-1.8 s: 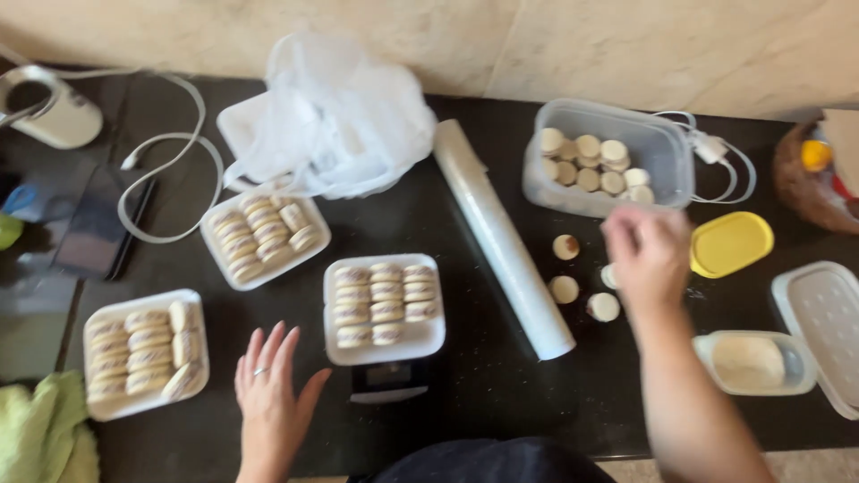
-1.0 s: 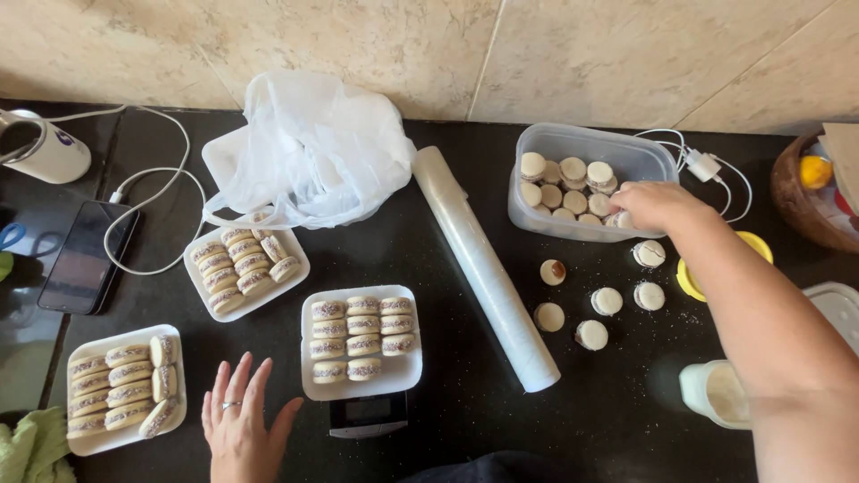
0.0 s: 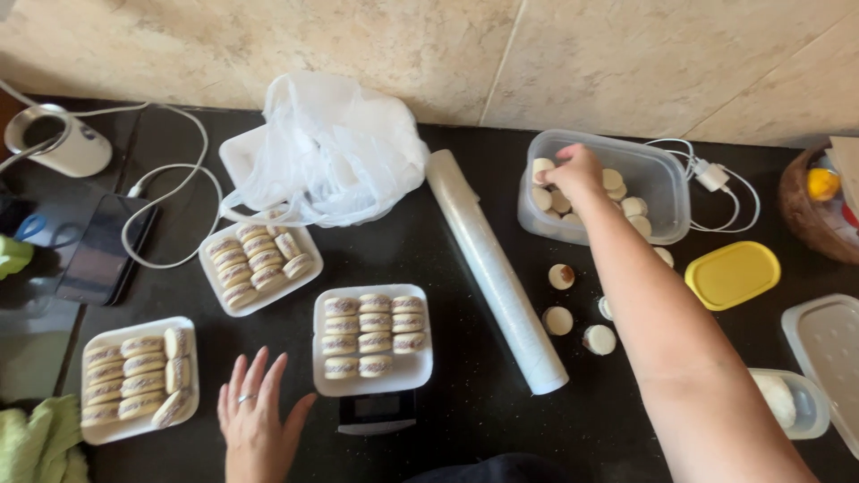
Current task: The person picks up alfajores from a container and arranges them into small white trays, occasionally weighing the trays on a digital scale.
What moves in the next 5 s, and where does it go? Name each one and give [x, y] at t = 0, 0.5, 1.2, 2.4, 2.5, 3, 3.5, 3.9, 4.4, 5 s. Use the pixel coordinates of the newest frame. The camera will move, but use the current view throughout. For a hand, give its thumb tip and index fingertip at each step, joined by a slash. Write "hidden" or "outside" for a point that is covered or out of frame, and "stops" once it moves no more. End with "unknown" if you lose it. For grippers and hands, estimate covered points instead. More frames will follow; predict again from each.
round alfajor cookie: [542, 170] [429, 343] [403, 349] [413, 354] stops
left hand: [311, 395]/[282, 358] [369, 389]/[327, 326] [388, 377]/[372, 286] [262, 394]/[273, 389] [257, 397]/[272, 396] [262, 403]/[278, 412] stops
right hand: [538, 178]/[556, 159] [444, 348]/[445, 324] [411, 357]/[414, 340] [489, 393]/[479, 387] [486, 393]/[483, 386] [469, 393]/[482, 381] stops

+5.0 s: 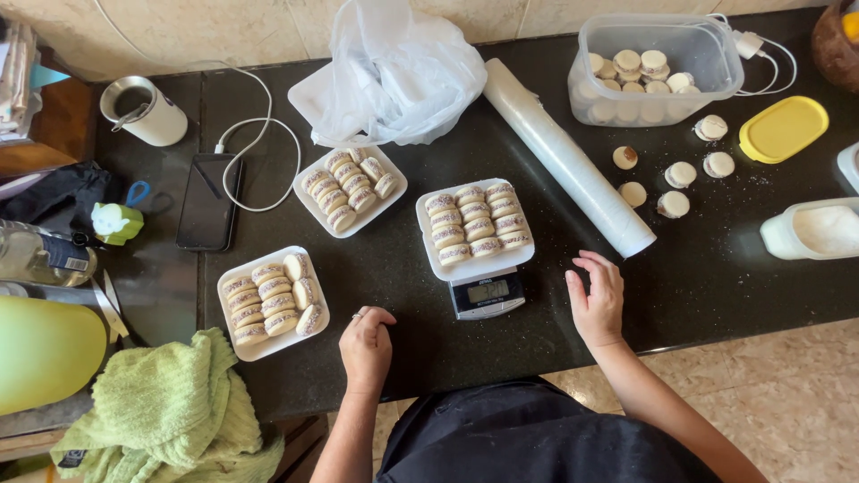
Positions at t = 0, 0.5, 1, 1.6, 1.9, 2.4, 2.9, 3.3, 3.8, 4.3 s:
white tray of alfajores: [475, 228] [475, 228] [475, 228] [475, 228] [475, 228] [475, 228] [475, 228] [472, 230] [473, 231] [435, 230]
left hand: [373, 324]/[391, 324] [372, 324]/[391, 324] [373, 325]/[391, 325] [373, 324]/[391, 324] [373, 323]/[391, 324] [373, 325]/[391, 325] [372, 318]/[390, 311] [392, 234]/[403, 214] [397, 232]/[413, 209] [352, 241]/[374, 216]
right hand: [569, 270]/[574, 261] [569, 270]/[574, 261] [569, 269]/[575, 261] [569, 270]/[574, 262] [568, 270]/[574, 263] [569, 270]/[575, 263] [571, 267]/[574, 260] [554, 189]/[520, 189] [548, 182]/[507, 182] [505, 179]/[470, 173]

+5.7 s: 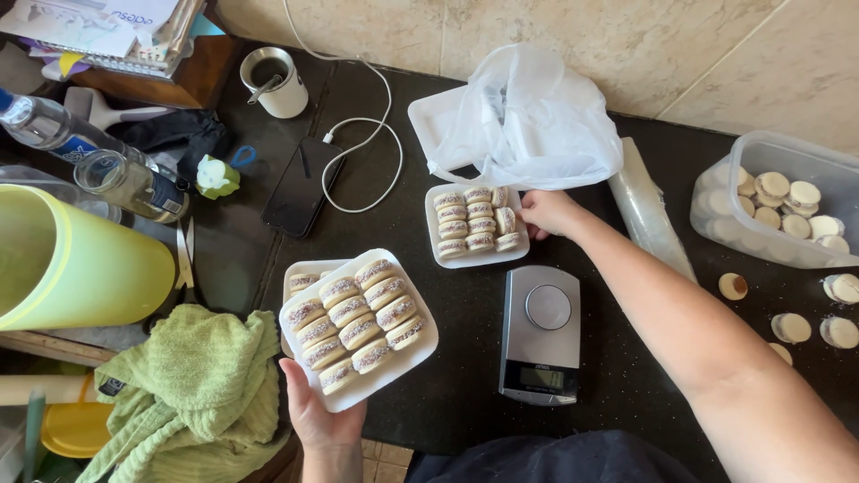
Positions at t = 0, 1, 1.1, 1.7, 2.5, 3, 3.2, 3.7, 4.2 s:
white tray of alfajores: [358, 327] [420, 291] [460, 281] [597, 225] [586, 208] stops
white tray of alfajores: [476, 223] [481, 210] [481, 210] [481, 210] [481, 210] [476, 220] [479, 227] [544, 293] [552, 303]
left hand: [283, 361]/[313, 306] [357, 300]/[385, 262] [396, 280]/[432, 259] [566, 193]/[551, 186] [504, 192]/[493, 182] [415, 208]/[428, 209] [413, 218]/[425, 216] [472, 275]/[484, 268] [493, 290]/[488, 269]
right hand: [517, 212]/[517, 213] [595, 225]/[582, 225] [605, 235]/[585, 233] [684, 213]/[635, 208] [629, 207]/[625, 195] [511, 180]/[503, 196] [525, 186]/[513, 199] [628, 270]/[599, 266] [639, 296]/[632, 282]

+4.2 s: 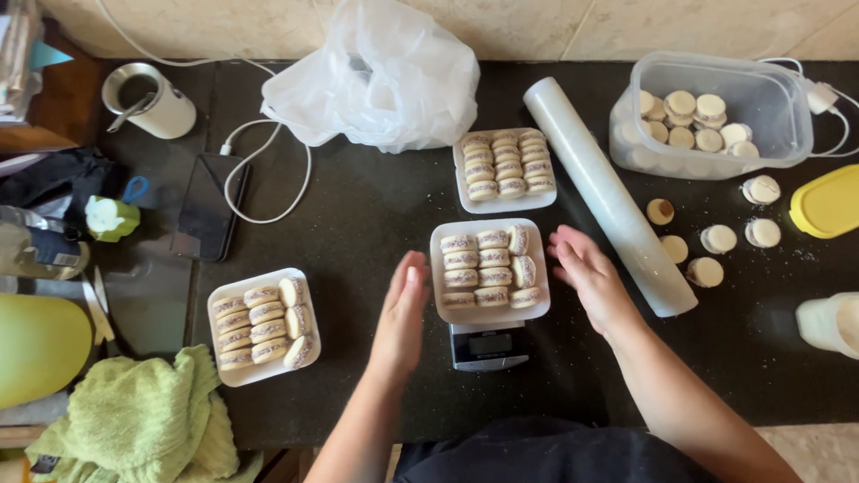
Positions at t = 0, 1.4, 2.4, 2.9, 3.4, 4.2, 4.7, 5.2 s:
round alfajor cookie: [523, 271] [523, 271] [523, 271] [525, 262] [520, 246] [525, 254] stops
round alfajor cookie: [518, 240] [534, 229] [522, 235] stops
round alfajor cookie: [525, 297] [525, 297] [525, 297] [525, 297] [525, 297] [525, 268] stops
left hand: [413, 272]/[412, 251] [493, 315]/[504, 218] [497, 317]/[506, 215] [495, 314]/[502, 213] [495, 316]/[502, 217] [495, 324]/[513, 232] [492, 322]/[495, 234] [482, 331]/[456, 246]
right hand: [561, 244]/[558, 231] [535, 238]/[540, 221] [528, 244]/[533, 225] [526, 273]/[541, 263] [531, 250]/[525, 237] [533, 274]/[534, 258] [588, 232]/[600, 217] [718, 100]/[735, 116]

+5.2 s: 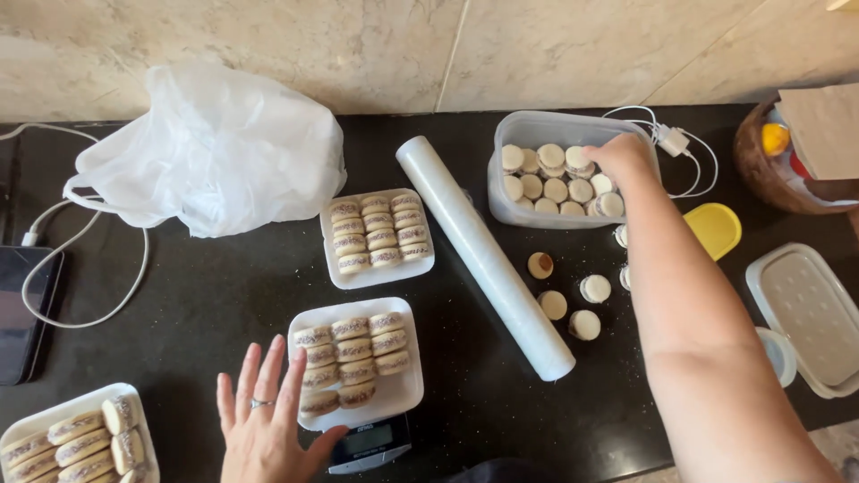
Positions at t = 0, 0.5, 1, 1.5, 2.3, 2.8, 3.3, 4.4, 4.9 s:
white tray of alfajores: [356, 362] [356, 362] [356, 362] [356, 362] [356, 362] [356, 362] [358, 354] [232, 270] [232, 270]
round alfajor cookie: [578, 158] [580, 163] [427, 354] [406, 382] [269, 284] stops
left hand: [345, 433]/[298, 350] [322, 445]/[275, 373] [326, 448]/[282, 378] [339, 429]/[295, 353] [269, 424]/[228, 362] [137, 438]/[172, 388] [245, 367]/[296, 339] [76, 278]/[145, 269] outside/[130, 481]
right hand: [581, 153]/[597, 168] [568, 166]/[588, 157] [423, 376]/[428, 351] [393, 404]/[400, 381] [459, 367]/[466, 357] [504, 357]/[504, 353] [434, 334]/[421, 318] [288, 242]/[295, 234] [458, 365]/[453, 356]

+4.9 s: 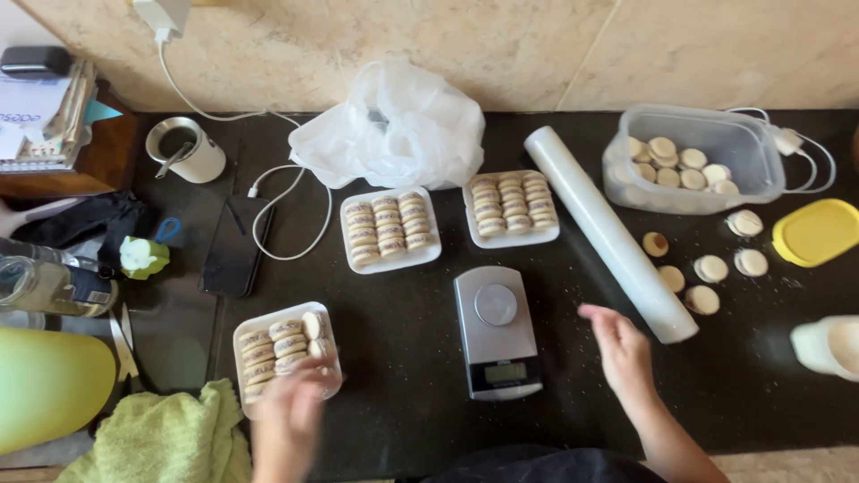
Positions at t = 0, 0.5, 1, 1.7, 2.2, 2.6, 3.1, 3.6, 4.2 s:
left hand: [317, 381]/[336, 374] [480, 430]/[484, 440] [460, 405]/[417, 375] [463, 407]/[427, 384] [463, 407]/[427, 384] [459, 403]/[424, 380] [460, 392]/[422, 370] [423, 284]/[396, 274] [395, 273]/[396, 275]
right hand: [595, 316]/[585, 313] [592, 371]/[593, 357] [625, 397]/[627, 370] [629, 434]/[617, 408] [629, 432]/[620, 410] [626, 429]/[615, 407] [620, 422]/[611, 399] [618, 405]/[615, 385] [617, 398]/[616, 380]

